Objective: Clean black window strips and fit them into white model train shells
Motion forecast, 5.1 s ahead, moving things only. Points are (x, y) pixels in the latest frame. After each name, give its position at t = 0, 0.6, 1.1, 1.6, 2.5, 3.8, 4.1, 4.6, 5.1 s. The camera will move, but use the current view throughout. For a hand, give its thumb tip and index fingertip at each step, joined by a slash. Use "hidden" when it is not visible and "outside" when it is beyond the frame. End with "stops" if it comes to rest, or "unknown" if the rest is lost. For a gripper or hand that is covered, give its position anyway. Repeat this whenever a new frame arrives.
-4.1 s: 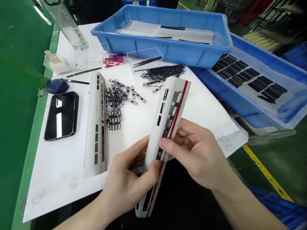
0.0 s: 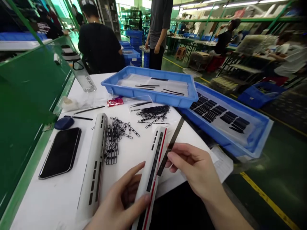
white model train shell with red stripe: (151, 178) (149, 188) (151, 194) (148, 200) (153, 190) (151, 180) (150, 185) (152, 182) (152, 181)
black window frame strip with openings: (155, 162) (157, 163) (164, 165) hidden hidden hidden hidden hidden hidden
long dark window strip: (171, 146) (177, 135) (171, 168) (161, 173) (165, 166) (158, 159) (157, 161) stops
left hand: (150, 190)/(147, 164) (149, 192)/(149, 164) (148, 199)/(153, 169) (148, 204)/(155, 172) (153, 196)/(153, 169) (149, 193)/(145, 166) (149, 193)/(145, 166) (148, 190)/(144, 167) (149, 191)/(144, 167)
right hand: (165, 155)/(165, 149) (169, 149)/(166, 149) (177, 165)/(163, 165) (168, 163)/(163, 167) (172, 170)/(176, 164) (152, 170)/(151, 158) (152, 168)/(152, 158) (156, 155)/(155, 147) (159, 145)/(159, 142)

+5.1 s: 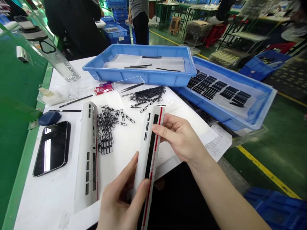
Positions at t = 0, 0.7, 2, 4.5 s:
white model train shell with red stripe: (148, 166) (149, 166) (145, 203) hidden
left hand: (147, 175)/(140, 153) (146, 181)/(141, 155) (124, 171)/(129, 159) (94, 196)/(76, 165)
right hand: (151, 128)/(152, 125) (156, 114)/(157, 119) (136, 204)/(135, 210) (132, 120)/(128, 121)

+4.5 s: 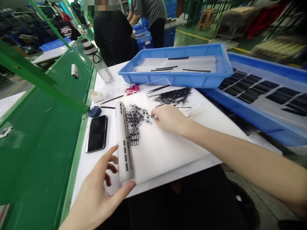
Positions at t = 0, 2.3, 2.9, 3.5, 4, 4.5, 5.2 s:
white model train shell with red stripe: (124, 142) hidden (153, 160) (158, 164) (160, 158) (159, 158) (168, 157)
black window frame strip with openings: hidden (191, 147) (179, 150) (180, 147) (171, 139) (168, 140) (172, 146)
right hand: (156, 119)/(152, 119) (198, 145)/(191, 145) (177, 148)/(180, 151) (186, 139)/(186, 132) (162, 158)/(163, 148) (162, 147)/(161, 138) (176, 131)/(175, 125)

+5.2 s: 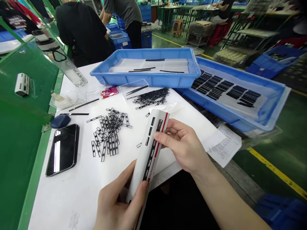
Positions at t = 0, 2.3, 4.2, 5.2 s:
white model train shell with red stripe: (146, 166) (136, 160) (135, 172) (136, 169)
black window frame strip with openings: (153, 150) (141, 151) hidden hidden
long dark window strip: hidden (163, 100) (146, 144) (143, 144)
left hand: (144, 180)/(141, 162) (123, 178)/(126, 157) (131, 179)/(133, 156) (137, 179)/(132, 156)
right hand: (154, 135)/(154, 128) (156, 112)/(159, 114) (159, 154)/(153, 133) (132, 164)/(133, 154)

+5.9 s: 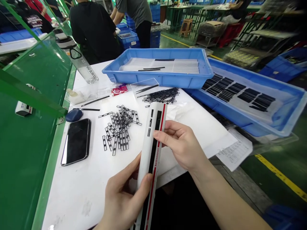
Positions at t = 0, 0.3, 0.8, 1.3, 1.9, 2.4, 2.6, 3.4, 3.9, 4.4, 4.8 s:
white model train shell with red stripe: (150, 165) (152, 164) (153, 163) (154, 184) (161, 205) (142, 179) (146, 181) (147, 189) (137, 166) (153, 171) (147, 170)
long dark window strip: (155, 142) (157, 144) (159, 146) hidden hidden hidden hidden (133, 166) (121, 154) (136, 156) (130, 157)
left hand: (149, 173)/(143, 153) (149, 173)/(143, 154) (151, 178)/(146, 157) (156, 177)/(155, 154) (146, 158)/(151, 153) (131, 139)/(132, 134) (127, 135)/(128, 131) (136, 153)/(124, 134) (136, 151)/(119, 131) (148, 153)/(135, 133) (149, 162)/(133, 138)
right hand: (151, 135)/(152, 131) (155, 125)/(157, 124) (162, 115)/(163, 115) (157, 158)/(148, 155) (153, 177)/(142, 166) (150, 198)/(159, 206) (149, 196)/(158, 206) (151, 205)/(149, 203) (157, 196)/(143, 190) (161, 189)/(156, 189) (161, 195)/(164, 202)

